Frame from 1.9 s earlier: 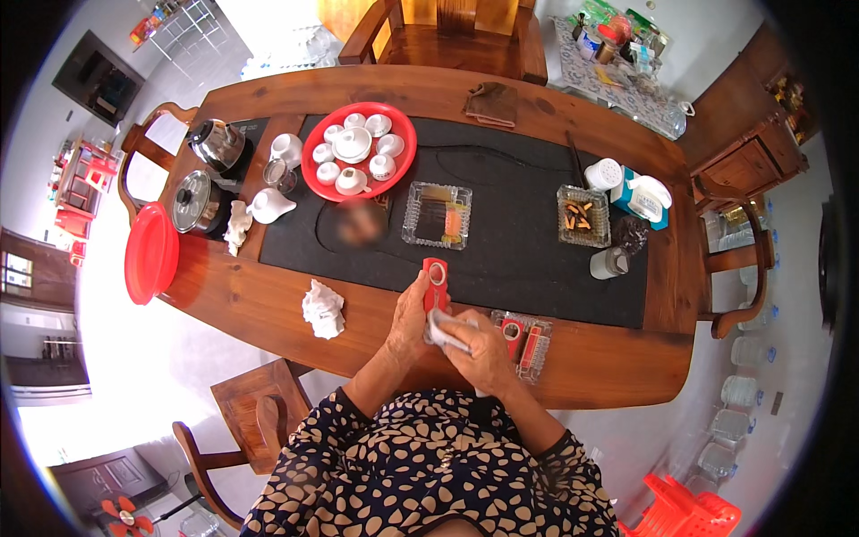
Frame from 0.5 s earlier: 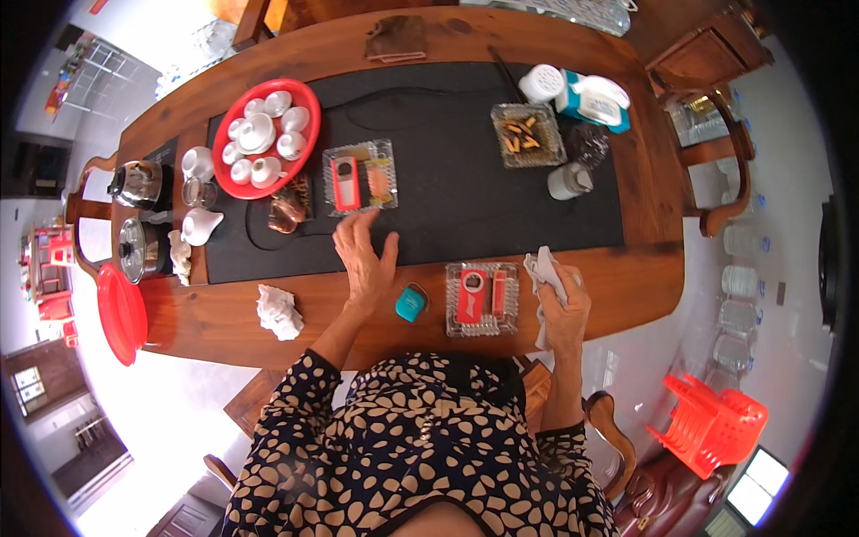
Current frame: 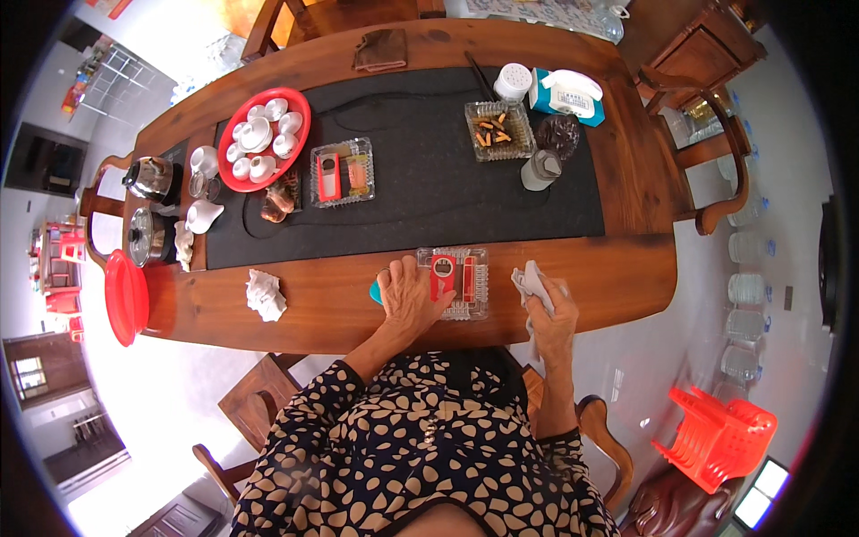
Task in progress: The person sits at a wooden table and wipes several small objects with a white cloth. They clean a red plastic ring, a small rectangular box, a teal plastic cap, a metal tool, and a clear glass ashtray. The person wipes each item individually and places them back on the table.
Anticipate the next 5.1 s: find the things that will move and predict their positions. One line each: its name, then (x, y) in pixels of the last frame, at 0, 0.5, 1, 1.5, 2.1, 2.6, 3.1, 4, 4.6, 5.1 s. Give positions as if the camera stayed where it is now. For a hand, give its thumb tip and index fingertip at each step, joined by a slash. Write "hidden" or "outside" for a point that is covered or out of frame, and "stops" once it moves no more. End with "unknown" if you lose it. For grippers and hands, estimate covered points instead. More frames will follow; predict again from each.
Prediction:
white cloth: (533, 287) (528, 282) (430, 292) (413, 245) (400, 248) (419, 275) (405, 283) (382, 298) (337, 307) (353, 325)
red lighter with ring and white lettering: (443, 277) (436, 269) (425, 272) (388, 282) (378, 291) (375, 285) (363, 288) (343, 298) (303, 312) (309, 314)
left hand: (448, 295)/(427, 280) (440, 276)/(430, 272) (434, 299)/(437, 268) (410, 294)/(406, 256) (407, 295)/(393, 249) (401, 316)/(395, 250) (384, 318)/(382, 253) (369, 318)/(362, 267) (336, 328)/(316, 278) (303, 301)/(313, 265)
right hand: (534, 297)/(533, 274) (531, 291)/(526, 267) (437, 308)/(422, 290) (419, 267)/(405, 235) (414, 270)/(386, 241) (432, 298)/(406, 269) (414, 304)/(391, 285) (398, 312)/(375, 293) (351, 315)/(328, 302) (365, 331)/(336, 321)

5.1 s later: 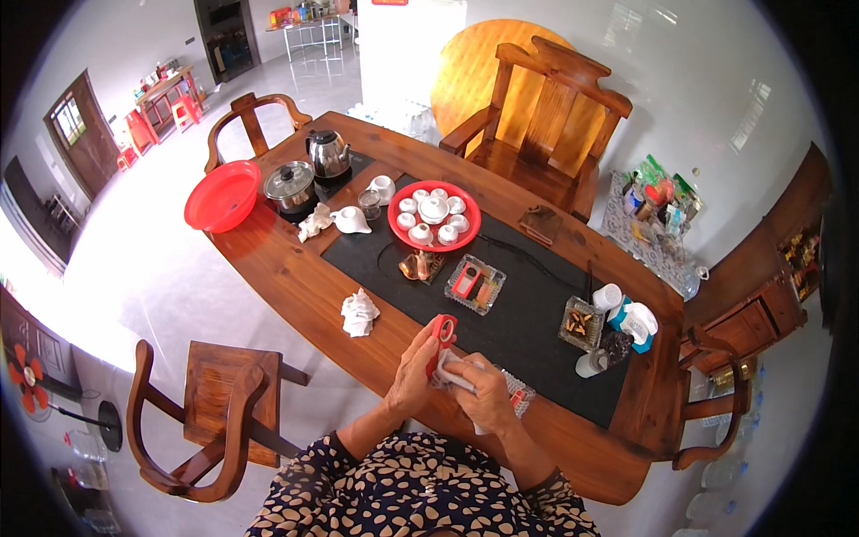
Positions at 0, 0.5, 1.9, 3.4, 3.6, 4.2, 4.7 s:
white cloth: (454, 372) (457, 367) (495, 369) (459, 355) (472, 351) (497, 352) (470, 373)
red lighter with ring and white lettering: (440, 344) (452, 336) (454, 346) (470, 344) (454, 372) (463, 369) (452, 356)
left hand: (430, 335)/(445, 320) (443, 336)/(455, 324) (450, 325)/(459, 324) (443, 346)/(470, 340) (445, 351)/(467, 360) (450, 349)/(471, 355) (439, 335)/(458, 325)
right hand: (456, 381)/(446, 361) (458, 381)/(450, 360) (487, 387)/(483, 371) (458, 373)/(456, 351) (469, 369)/(470, 342) (491, 371)/(494, 342) (463, 388)/(464, 371)

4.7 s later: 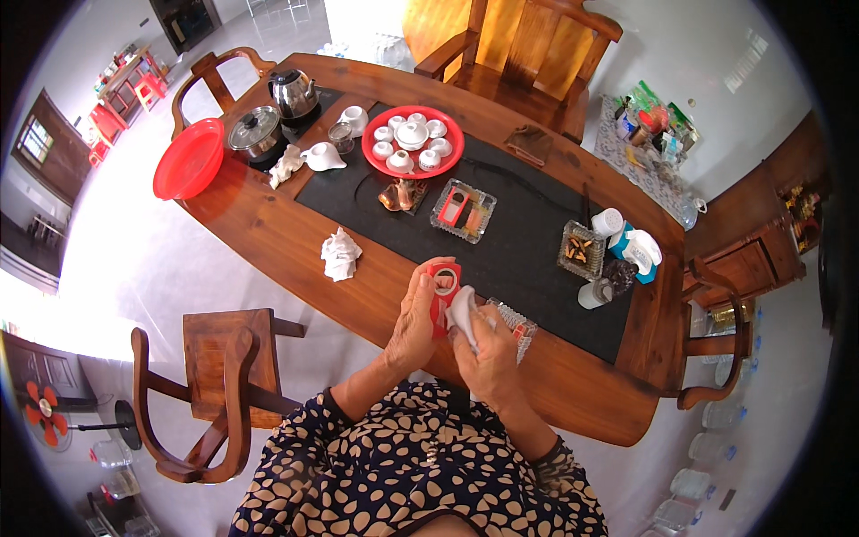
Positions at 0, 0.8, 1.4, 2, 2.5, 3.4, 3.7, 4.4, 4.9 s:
white cloth: (464, 313) (443, 349) (470, 330) (440, 331) (445, 326) (497, 287) (481, 299) (492, 280) (469, 301)
red lighter with ring and white lettering: (443, 295) (439, 295) (434, 290) (446, 290) (450, 291) (449, 309) (447, 325) (453, 315) (448, 305)
left hand: (425, 272)/(447, 258) (423, 270)/(439, 257) (414, 263)/(432, 250) (427, 271)/(444, 259) (422, 275)/(457, 270) (450, 330)/(458, 292) (455, 333)/(456, 300) (440, 290)/(451, 297) (434, 276)/(454, 282)
right hand: (459, 330)/(457, 311) (449, 361)/(434, 345) (470, 343)/(460, 328) (449, 346)/(436, 326) (452, 334)/(443, 314) (493, 311)/(487, 280) (484, 325)/(472, 296) (491, 302)/(491, 268) (462, 317)/(463, 292)

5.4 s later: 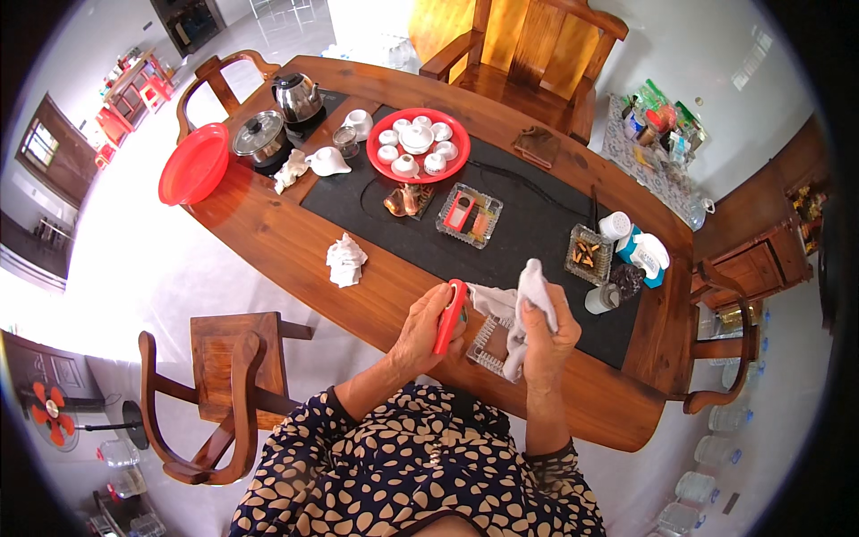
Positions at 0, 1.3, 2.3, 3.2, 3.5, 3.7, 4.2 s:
white cloth: (526, 298) (461, 311) (508, 319) (513, 315) (469, 316) (453, 334) (446, 333)
red lighter with ring and white lettering: (450, 317) (444, 297) (458, 318) (452, 303) (459, 292) (453, 293) (447, 287)
left hand: (446, 283)/(460, 298) (437, 268)/(455, 275) (454, 285)/(465, 287) (446, 276)/(461, 280) (448, 270)/(456, 271) (443, 272)/(451, 274) (432, 267)/(441, 268)
right hand: (526, 303)/(530, 281) (457, 321)/(461, 292) (498, 316)/(500, 296) (509, 309)/(515, 284) (475, 320)/(471, 297) (462, 329)/(458, 310) (453, 335)/(450, 321)

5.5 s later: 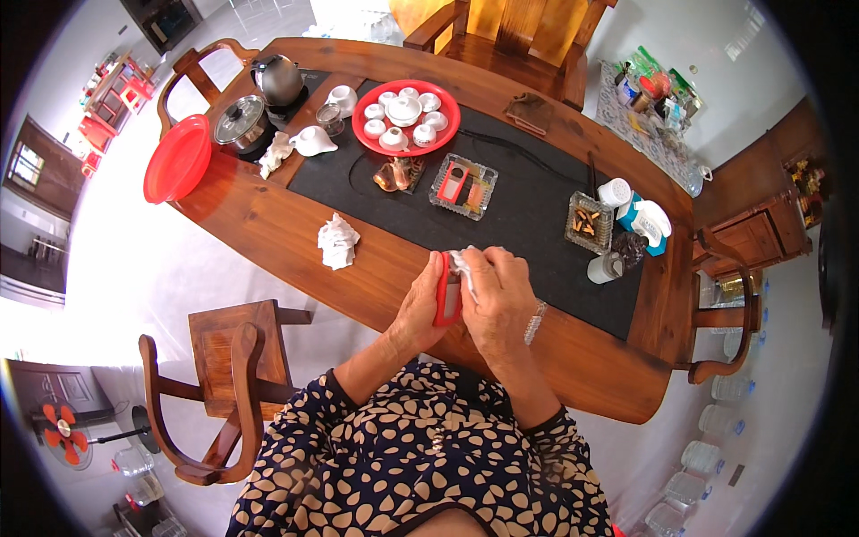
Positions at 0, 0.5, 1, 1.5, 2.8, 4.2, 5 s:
white cloth: (462, 270) (447, 319) (458, 294) (447, 319) (522, 317) (573, 338) (515, 293)
red lighter with ring and white lettering: (448, 290) (443, 285) (445, 283) (446, 276) (479, 186) stops
slim red and gold box-shaped lighter: (527, 312) (527, 312) (527, 312) (527, 312) (527, 312) (518, 318) (505, 298)
left hand: (429, 252)/(461, 260) (423, 253)/(454, 263) (425, 249)/(458, 259) (425, 244)/(463, 256) (487, 200)/(470, 180) (515, 321)/(515, 302) (498, 295)/(510, 264)
right hand: (471, 275)/(469, 255) (455, 317)/(448, 299) (455, 309)/(450, 291) (448, 328)/(443, 310) (521, 322)/(526, 308) (571, 342)/(579, 325) (518, 299)/(522, 281)

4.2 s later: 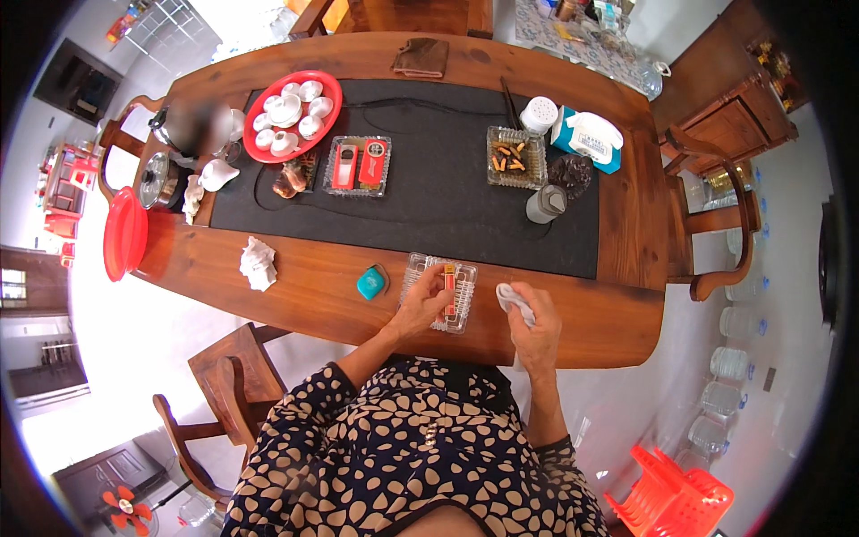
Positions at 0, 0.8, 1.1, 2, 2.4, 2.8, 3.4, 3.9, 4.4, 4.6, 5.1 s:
white cloth: (513, 301) (402, 280) (376, 282) (364, 296) (374, 259) (386, 237) (372, 324) (365, 294) (377, 295) (401, 282) (376, 278)
slim red and gold box-shaped lighter: (448, 290) (389, 290) (359, 276) (359, 254) (357, 258) (365, 261) (355, 266) (350, 259) (351, 294) (352, 310) (339, 298)
left hand: (451, 292)/(448, 269) (389, 285)/(400, 244) (350, 261)/(371, 232) (351, 242)/(373, 228) (353, 234)/(370, 221) (355, 238)/(380, 230) (346, 236)/(380, 229) (342, 240)/(361, 237) (369, 301)/(375, 285) (369, 315)/(374, 299) (347, 284)/(363, 279)
right hand: (511, 305)/(515, 285) (412, 284)/(400, 267) (383, 287)/(367, 272) (373, 304)/(352, 285) (381, 269)/(368, 239) (392, 251)/(386, 216) (387, 336)/(363, 318) (375, 307)/(358, 283) (390, 306)/(373, 284) (406, 301)/(389, 277) (383, 289)/(375, 265)

